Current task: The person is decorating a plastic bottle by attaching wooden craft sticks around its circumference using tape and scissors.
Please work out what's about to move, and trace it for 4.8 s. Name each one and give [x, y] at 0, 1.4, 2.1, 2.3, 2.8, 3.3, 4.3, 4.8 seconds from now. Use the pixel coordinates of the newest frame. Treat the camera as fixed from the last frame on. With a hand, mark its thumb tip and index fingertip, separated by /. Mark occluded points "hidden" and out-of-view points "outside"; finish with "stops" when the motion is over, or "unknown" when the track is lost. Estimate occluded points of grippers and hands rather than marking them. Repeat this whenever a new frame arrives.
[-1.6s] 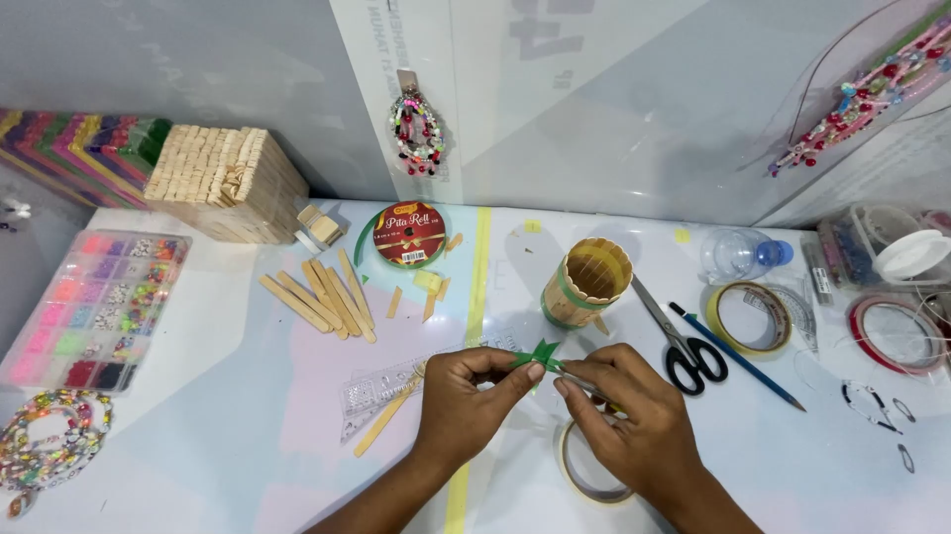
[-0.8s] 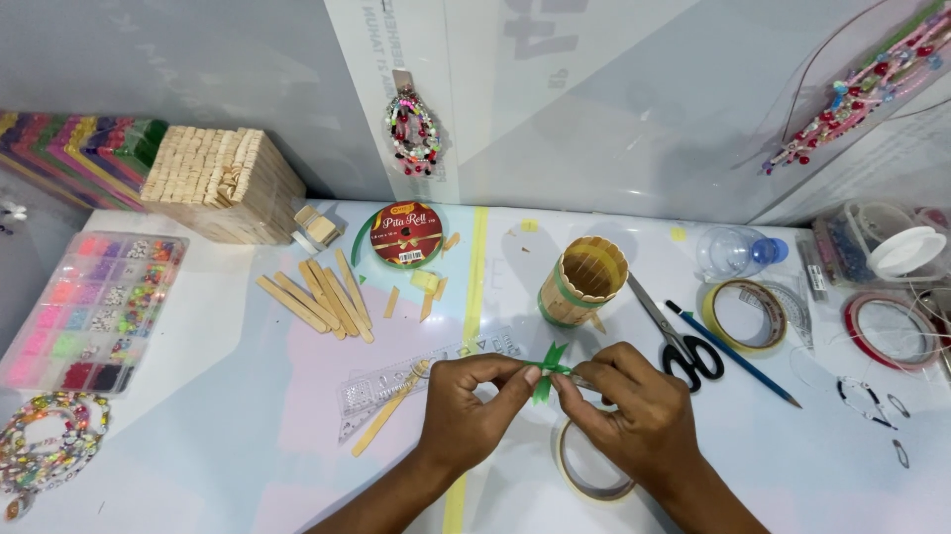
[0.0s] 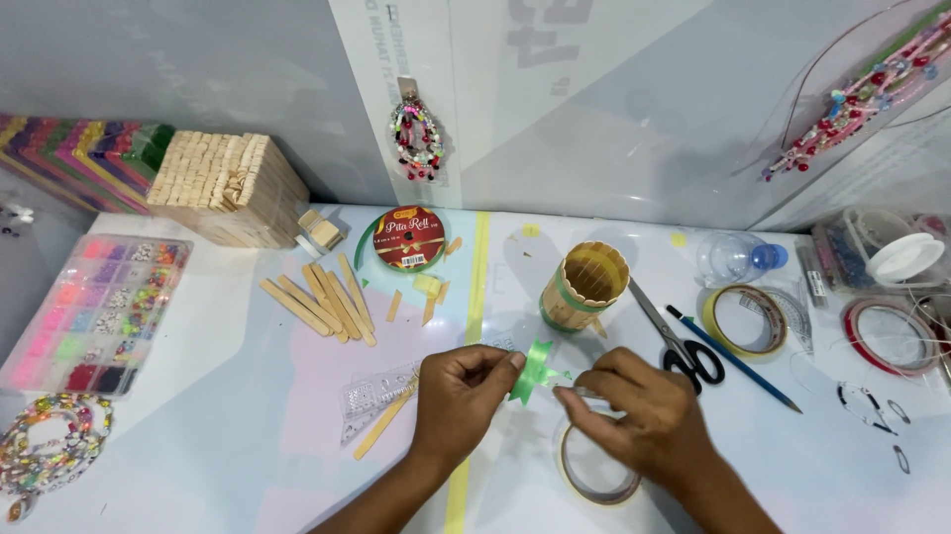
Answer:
green ribbon bow: [533, 371] [548, 395] [560, 360] [557, 354] [560, 350] [575, 368] [570, 315] [576, 310]
yellow utility knife: [597, 396] [781, 482] stops
left hand: [520, 359]/[522, 378] [545, 380]/[538, 407] [546, 367]/[543, 368] [540, 360]/[538, 362] [547, 363]/[548, 364] [560, 379]/[557, 361] [558, 325]/[557, 317] [564, 312]/[563, 305]
right hand: [555, 393]/[577, 388] [569, 398]/[561, 385] [571, 374]/[567, 374] [592, 366]/[584, 354] [579, 370]/[575, 367] [598, 364]/[597, 371] [643, 303]/[629, 268] [623, 319]/[610, 276]

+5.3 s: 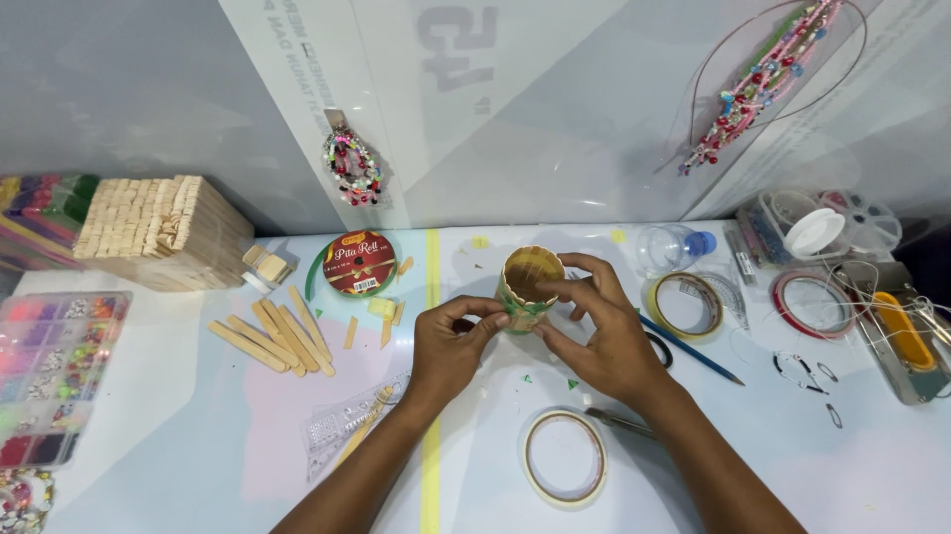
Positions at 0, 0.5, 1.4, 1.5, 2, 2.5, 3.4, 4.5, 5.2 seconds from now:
green ribbon bow: [522, 314] [517, 315] [518, 310] [518, 310] [519, 308] [517, 306] [519, 306] [518, 332] [512, 344]
cylindrical holder covered in craft sticks: [530, 289] [527, 287] [530, 286] [530, 286] [531, 286] [530, 285] [529, 285] [519, 307] [512, 315]
left hand: [510, 315]/[506, 308] [505, 312]/[502, 307] [509, 309]/[505, 305] [509, 309]/[506, 305] [509, 309]/[506, 305] [509, 308]/[505, 304] [511, 309]/[506, 304] [515, 342]/[520, 314] [509, 352]/[508, 341]
right hand: [543, 329]/[539, 288] [530, 329]/[532, 281] [528, 322]/[528, 301] [528, 320]/[528, 302] [528, 319]/[529, 304] [525, 318]/[528, 303] [529, 317]/[529, 303] [532, 342]/[526, 328] [534, 351]/[522, 342]

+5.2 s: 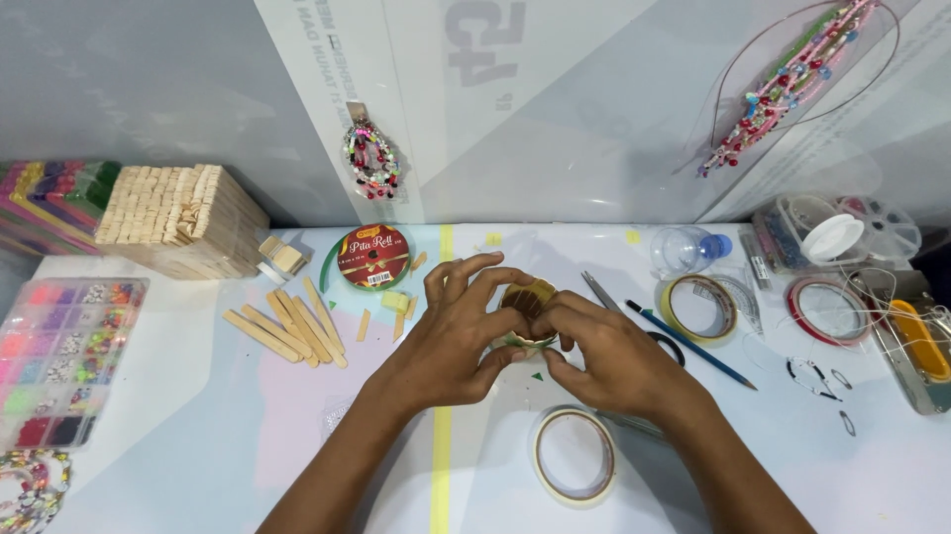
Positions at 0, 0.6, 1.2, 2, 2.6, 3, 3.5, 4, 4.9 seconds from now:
green ribbon bow: [528, 344] [522, 328] [497, 309] [495, 312] [496, 310] [495, 311] [493, 313] [492, 313] [488, 324]
left hand: [524, 352]/[524, 341] [524, 343]/[506, 331] [503, 330]/[487, 313] [510, 339]/[489, 323] [515, 324]/[485, 323] [514, 332]/[484, 321] [517, 335]/[481, 327] [513, 338]/[480, 322] [512, 350]/[484, 327]
right hand: [549, 352]/[537, 342] [562, 336]/[565, 246] [511, 386]/[510, 311] [515, 385]/[511, 319] [513, 384]/[515, 317] [512, 383]/[512, 319] [509, 386]/[512, 315] [512, 384]/[517, 309] [511, 378]/[528, 302]

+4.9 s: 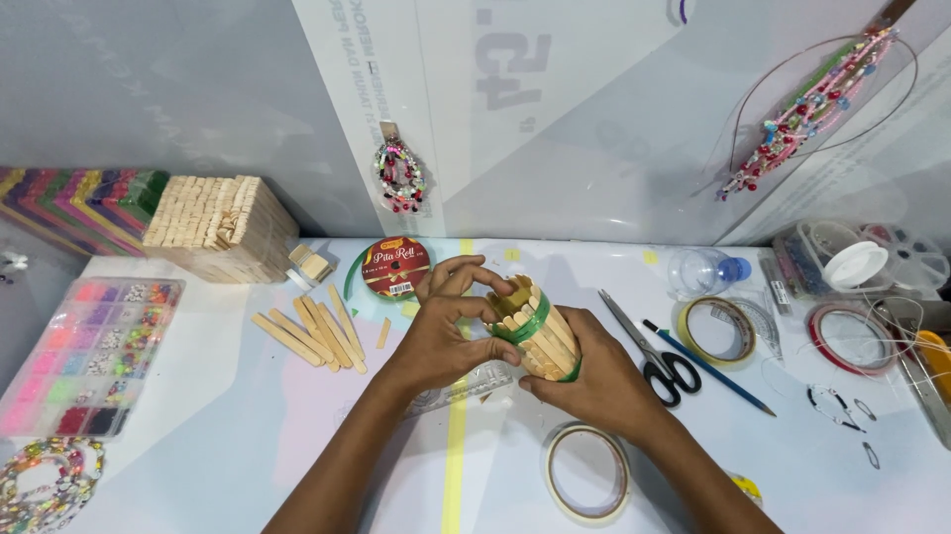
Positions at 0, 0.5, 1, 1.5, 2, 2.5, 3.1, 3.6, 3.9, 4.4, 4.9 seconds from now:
green ribbon bow: [507, 334] [507, 334] [506, 334] [516, 327] [510, 328] [560, 267] [557, 265] [554, 291] [516, 326] [511, 346] [573, 266]
cylindrical holder covered in craft sticks: [533, 332] [533, 334] [534, 337] [533, 337] [529, 342] [553, 301] [552, 305] [551, 304] [533, 318] [526, 338] [572, 297]
left hand: [529, 360]/[503, 337] [529, 366]/[500, 339] [529, 358]/[500, 341] [524, 347]/[496, 333] [524, 345]/[494, 336] [508, 296]/[503, 266] [526, 312]/[519, 309] [511, 303]/[490, 251] [521, 344]/[516, 309] [515, 374]/[513, 342] [473, 281]/[475, 243]
right hand: [528, 388]/[546, 315] [525, 398]/[537, 328] [526, 402]/[536, 329] [528, 405]/[529, 343] [523, 404]/[525, 343] [572, 310]/[534, 329] [586, 294]/[531, 330] [530, 364]/[546, 310] [525, 373]/[540, 305] [523, 394]/[523, 335] [550, 318]/[553, 306]

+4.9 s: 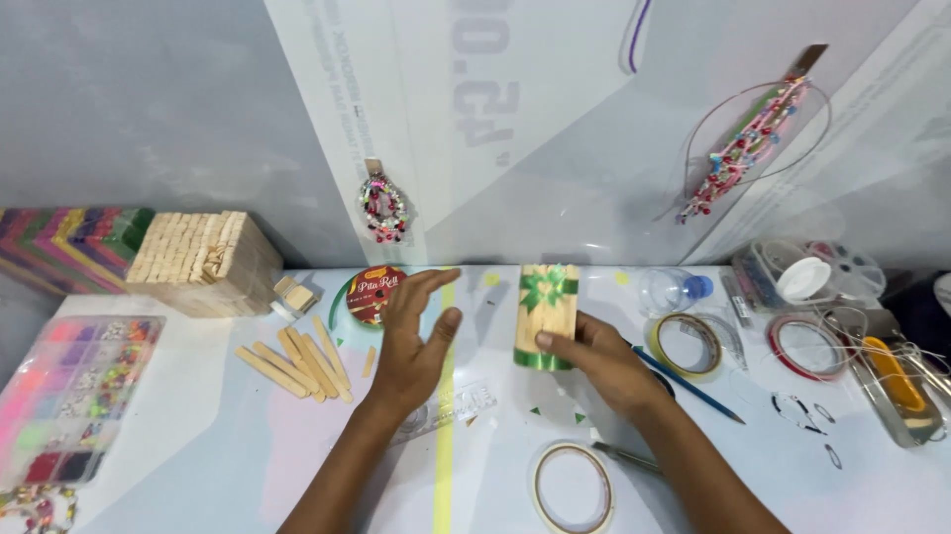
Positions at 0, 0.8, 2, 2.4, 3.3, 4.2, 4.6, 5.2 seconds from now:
green ribbon bow: [547, 288] [580, 269] [546, 300] [544, 295] [494, 296] [469, 353] [467, 349] [456, 340]
cylindrical holder covered in craft sticks: [547, 316] [572, 293] [552, 282] [549, 280] [496, 289] [489, 337] [481, 330] [468, 325]
blue pencil: [685, 383] [685, 383] [685, 383] [685, 383] [685, 383] [593, 250] [486, 302] [455, 295]
black-handled scissors: [658, 383] [658, 383] [658, 383] [658, 383] [658, 383] [658, 383] [658, 383] [612, 356]
left hand: [454, 304]/[455, 269] [544, 356]/[522, 309] [508, 308]/[483, 274] [511, 309]/[489, 278] [526, 342]/[487, 261] [499, 377]/[475, 316] [497, 374]/[466, 313] [486, 368]/[453, 307]
right hand: [528, 337]/[530, 326] [562, 317]/[558, 301] [529, 320]/[568, 252] [523, 314]/[555, 264] [529, 341]/[538, 272] [677, 229]/[680, 204] [570, 250]/[573, 219] [612, 360]/[619, 354]

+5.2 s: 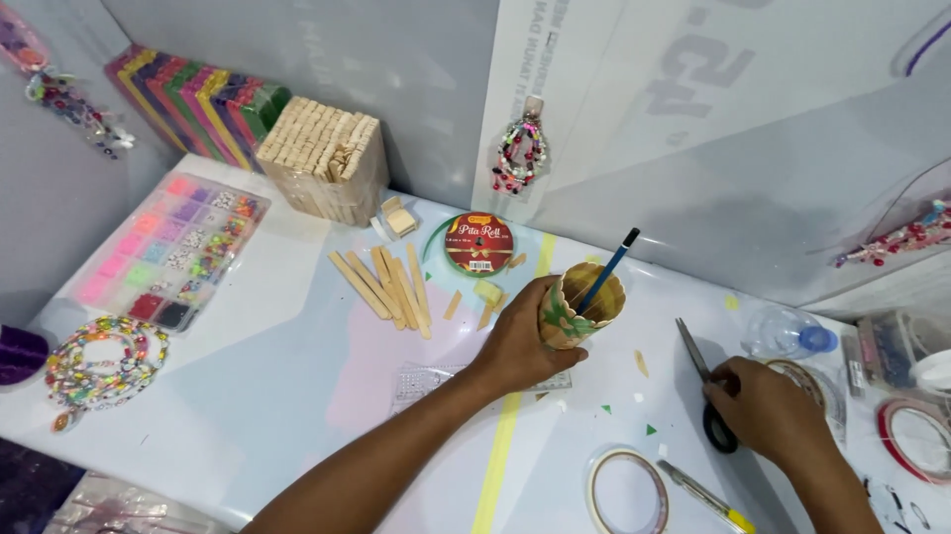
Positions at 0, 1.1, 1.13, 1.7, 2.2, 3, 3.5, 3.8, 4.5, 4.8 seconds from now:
yellow utility knife: [724, 510] [724, 510] [724, 510] [724, 510] [724, 510] [724, 510] [724, 510] [724, 510] [726, 504] [751, 441]
blue pencil: [603, 276] [610, 289] [611, 289] [603, 276] [602, 271] [606, 275] [605, 276] [603, 272] [604, 261] [594, 253]
black-handled scissors: [709, 384] [658, 290] [653, 287] [596, 278] [594, 275] [599, 276] [601, 276] [592, 277] [593, 289] [562, 260]
small slim clear plastic case: [875, 367] [875, 367] [875, 367] [875, 367] [874, 364] [899, 323] [716, 290] [616, 303] hidden hidden
right hand: [708, 389]/[714, 383] [662, 285]/[643, 268] [652, 280]/[631, 262] [774, 245]/[764, 215] [882, 391]/[881, 399] [897, 359]/[901, 332] [670, 302]/[671, 284] [627, 298]/[630, 284] [722, 520]/[732, 517] [745, 454]/[752, 454]

